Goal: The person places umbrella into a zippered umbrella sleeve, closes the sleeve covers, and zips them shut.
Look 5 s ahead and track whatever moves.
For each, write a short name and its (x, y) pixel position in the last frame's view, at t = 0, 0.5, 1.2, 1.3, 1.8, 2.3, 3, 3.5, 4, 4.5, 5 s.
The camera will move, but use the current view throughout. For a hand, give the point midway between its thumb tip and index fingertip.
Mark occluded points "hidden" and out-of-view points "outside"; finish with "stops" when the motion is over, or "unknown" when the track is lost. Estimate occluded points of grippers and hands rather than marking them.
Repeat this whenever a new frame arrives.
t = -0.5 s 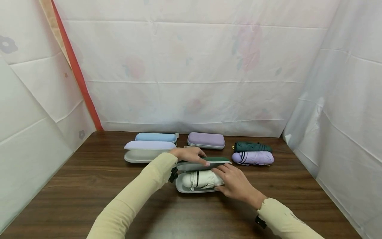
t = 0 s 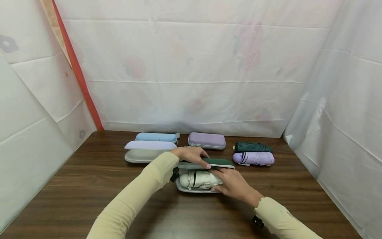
left hand: (206, 164) (206, 164) (205, 166) (205, 167) (205, 175) (204, 181) (203, 185) (201, 181) (189, 169) (186, 172) (181, 172)
right hand: (205, 181) (205, 181) (219, 170) (219, 167) (216, 175) (216, 181) (214, 184) (209, 181) stops

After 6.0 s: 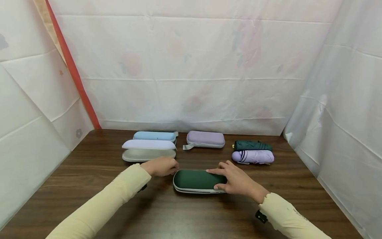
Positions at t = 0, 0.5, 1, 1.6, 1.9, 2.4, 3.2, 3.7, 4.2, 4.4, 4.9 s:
left hand: (170, 173) (164, 177) (163, 179) (165, 178) (167, 178) (170, 179) (174, 180) (178, 181) (181, 183) stops
right hand: (206, 181) (205, 181) (205, 180) (205, 180) (204, 181) (203, 181) (202, 182) (202, 184) (198, 182) stops

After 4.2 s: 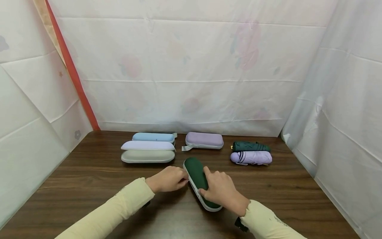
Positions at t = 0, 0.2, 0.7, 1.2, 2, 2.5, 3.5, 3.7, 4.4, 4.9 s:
dark green zippered umbrella case: (201, 183) (202, 183) (202, 184) (201, 186) (199, 188) (197, 189) (197, 189) (197, 189) (199, 185) (201, 184)
left hand: (180, 183) (179, 183) (180, 185) (181, 187) (180, 187) (180, 186) (178, 186) (177, 187) (165, 192) (162, 191)

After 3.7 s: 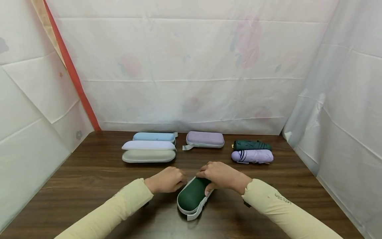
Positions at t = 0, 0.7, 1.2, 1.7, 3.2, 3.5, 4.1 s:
dark green zippered umbrella case: (198, 189) (199, 184) (202, 184) (204, 184) stops
left hand: (178, 186) (165, 192) (163, 191) (163, 192) (175, 197) (179, 185) (179, 186)
right hand: (195, 187) (197, 183) (198, 185) (199, 186) (198, 185) (209, 185) (218, 186)

